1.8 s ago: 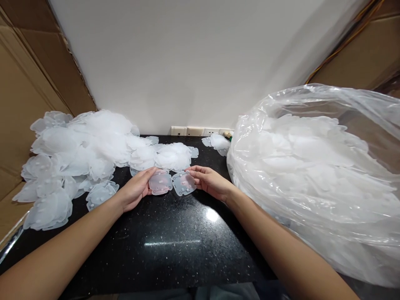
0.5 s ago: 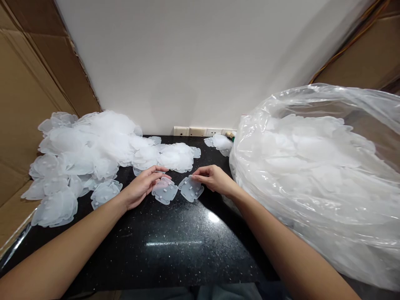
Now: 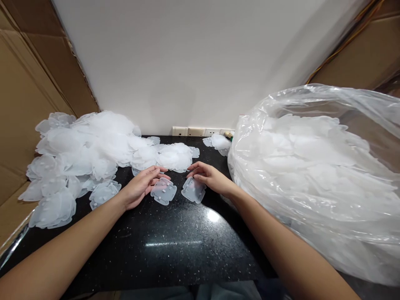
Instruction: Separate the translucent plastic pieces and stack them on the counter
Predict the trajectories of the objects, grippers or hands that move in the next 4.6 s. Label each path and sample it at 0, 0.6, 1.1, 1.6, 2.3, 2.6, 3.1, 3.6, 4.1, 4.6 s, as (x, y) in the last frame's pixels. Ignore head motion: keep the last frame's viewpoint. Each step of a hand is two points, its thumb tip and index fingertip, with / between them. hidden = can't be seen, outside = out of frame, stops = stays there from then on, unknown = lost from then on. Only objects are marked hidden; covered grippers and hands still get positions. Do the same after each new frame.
translucent plastic piece: (164, 192) (164, 192) (141, 202) (145, 204) stops
translucent plastic piece: (194, 190) (194, 187) (200, 182) (219, 194) (206, 199) (207, 196) (210, 187) (213, 183) (217, 187) (213, 195)
translucent plastic piece: hidden hidden hidden (183, 181) (174, 188) (173, 189) stops
translucent plastic piece: hidden hidden hidden (185, 177) (178, 179) (180, 180) (188, 174) (191, 166) (205, 179) (199, 195)
left hand: (162, 167)/(166, 171) (164, 169)/(167, 173) (165, 177)/(168, 176) (169, 174)/(170, 172) (174, 190)/(175, 184) (169, 191)/(175, 186) (167, 191)/(175, 185) (163, 190)/(172, 182) (165, 190)/(173, 182) (171, 188)/(174, 181)
right hand: (191, 178)/(189, 171) (193, 180)/(190, 174) (184, 165)/(188, 158) (190, 178)/(192, 181) (181, 181)/(186, 184) (184, 177)/(191, 180) (193, 166)/(196, 167) (198, 161)/(202, 163) (209, 148)/(202, 167) (205, 150)/(195, 178)

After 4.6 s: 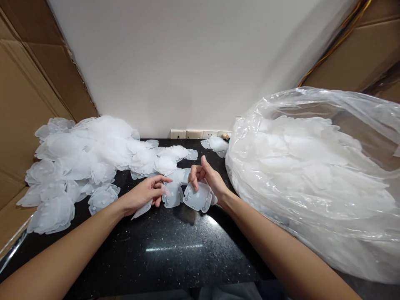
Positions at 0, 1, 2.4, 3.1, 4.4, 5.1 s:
translucent plastic piece: (143, 209) (142, 203) (145, 211) (145, 209) (149, 228) (142, 207)
translucent plastic piece: (211, 197) (214, 187) (215, 203) (213, 211) (200, 202) (216, 201)
translucent plastic piece: (172, 194) hidden (175, 199) (176, 196) (180, 231) (149, 198)
translucent plastic piece: (198, 197) (214, 187) hidden hidden hidden hidden
left hand: (170, 191)/(173, 183) (162, 178)/(166, 177) (171, 188)/(175, 189) (167, 184)/(173, 186) (182, 220)/(178, 210) (161, 186)/(164, 180)
right hand: (202, 152)/(194, 180) (200, 158)/(200, 158) (186, 173)/(187, 181) (182, 193)/(183, 194) (180, 179)/(178, 179) (188, 178)/(188, 177)

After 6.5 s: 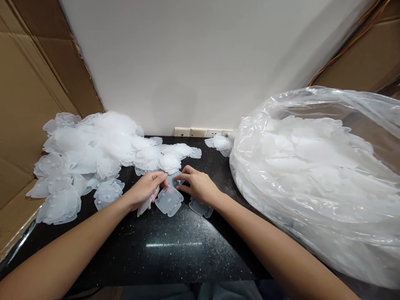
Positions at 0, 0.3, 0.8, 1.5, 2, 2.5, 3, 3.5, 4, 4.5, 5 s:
translucent plastic piece: (201, 208) (199, 205) (213, 205) (214, 205) (195, 193) (223, 213) (200, 196) (200, 193) (211, 201) (214, 209) (202, 206)
translucent plastic piece: (169, 201) (167, 201) (153, 203) hidden hidden hidden hidden hidden hidden hidden hidden
translucent plastic piece: (175, 178) (175, 175) (182, 183) (181, 184) (171, 194) (154, 197) (153, 198) hidden hidden hidden hidden
translucent plastic piece: hidden hidden hidden hidden hidden (180, 181) (182, 181) (182, 181) (182, 190) (182, 192) (159, 196)
left hand: (172, 173)/(168, 187) (175, 181)/(165, 186) (175, 177)/(170, 184) (172, 175)/(173, 186) (170, 187)/(166, 183) (170, 176)/(159, 188) (165, 187)/(153, 181) (176, 187)/(171, 184) (178, 186)/(175, 193) (176, 183)/(172, 191) (166, 185)/(165, 187)
right hand: (178, 187)/(174, 180) (183, 179)/(180, 179) (189, 180)/(186, 179) (189, 184)/(185, 181) (178, 170)/(174, 164) (186, 190)/(184, 188) (189, 189)/(187, 184) (189, 183)/(189, 176) (187, 187)/(190, 186) (189, 185)/(186, 191) (183, 181)/(186, 175)

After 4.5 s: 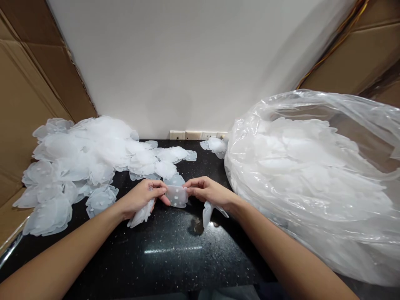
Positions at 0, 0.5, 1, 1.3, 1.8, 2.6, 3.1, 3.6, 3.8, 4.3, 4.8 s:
translucent plastic piece: (142, 213) (142, 210) (140, 209) (139, 219) (141, 220) (143, 213) (143, 210) (145, 212) (144, 211) (167, 191) (225, 140)
translucent plastic piece: (209, 213) (199, 210) (195, 211) (201, 214) (200, 215) (203, 211) (204, 213) (206, 216) (206, 217) (179, 219) (227, 144)
translucent plastic piece: (177, 197) (154, 202) hidden hidden hidden hidden hidden hidden hidden hidden hidden
translucent plastic piece: (174, 180) (173, 182) (171, 187) (175, 189) (174, 193) (178, 187) (176, 195) (176, 193) (175, 194) (170, 176) hidden
left hand: (170, 188)/(168, 196) (160, 191)/(160, 192) (168, 191)/(159, 184) (171, 206)/(170, 193) (172, 200)/(166, 203) (168, 186)/(165, 174) (169, 180)/(165, 194) (169, 190)/(162, 187) (168, 190)/(163, 187) (168, 159)/(162, 162) (226, 121)/(220, 113)
right hand: (184, 190)/(181, 196) (179, 185)/(181, 180) (175, 188)/(181, 186) (179, 185)/(188, 185) (177, 188)/(186, 187) (183, 181)/(189, 183) (183, 177)/(185, 189) (181, 185)/(180, 191) (181, 185)/(179, 190) (170, 179)/(170, 176) (239, 120)/(237, 111)

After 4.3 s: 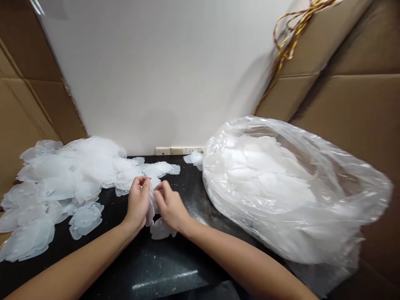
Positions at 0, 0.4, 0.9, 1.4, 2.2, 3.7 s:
translucent plastic piece: (151, 204) (197, 158) hidden hidden hidden hidden
translucent plastic piece: (162, 229) (199, 161) hidden hidden hidden hidden
translucent plastic piece: hidden hidden hidden hidden (154, 212) (151, 204)
left hand: (152, 175)/(148, 178) (192, 145)/(189, 139) (148, 188)/(147, 181) (149, 199)/(152, 190) (158, 226)/(165, 203) (144, 182)/(158, 190)
right hand: (154, 193)/(155, 190) (205, 143)/(204, 136) (249, 144)/(258, 136) (180, 194)/(176, 193) (163, 196)/(161, 195) (174, 187)/(174, 190)

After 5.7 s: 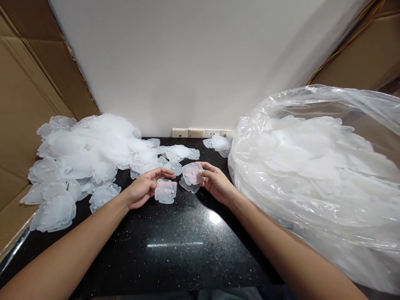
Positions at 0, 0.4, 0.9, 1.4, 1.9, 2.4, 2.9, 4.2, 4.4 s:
translucent plastic piece: (166, 191) (163, 190) (152, 198) (167, 199) (168, 202) (170, 217) stops
translucent plastic piece: (193, 173) (216, 182) (210, 190) (211, 191) (212, 191) (212, 192) hidden (209, 188) (208, 191)
translucent plastic piece: (189, 184) (189, 184) (189, 178) (185, 181) (186, 181) (185, 182) (170, 215) stops
translucent plastic piece: hidden hidden hidden hidden hidden (172, 169) (171, 170) (191, 184) (179, 187)
small bunch of translucent plastic pieces: hidden hidden hidden hidden hidden (150, 164) (151, 173) (158, 170) (159, 170)
left hand: (157, 191)/(172, 174) (166, 175)/(169, 172) (172, 180)/(173, 178) (174, 180)/(173, 181) (175, 190)/(175, 186) (172, 186)/(174, 186) (154, 176)/(154, 173) (164, 174)/(155, 154) (167, 174)/(158, 156)
right hand: (197, 172)/(196, 164) (200, 166)/(206, 170) (193, 178)/(197, 176) (194, 178)/(190, 178) (194, 176)/(192, 178) (193, 177)/(188, 180) (176, 182)/(175, 177) (192, 176)/(193, 177) (190, 179)/(192, 180)

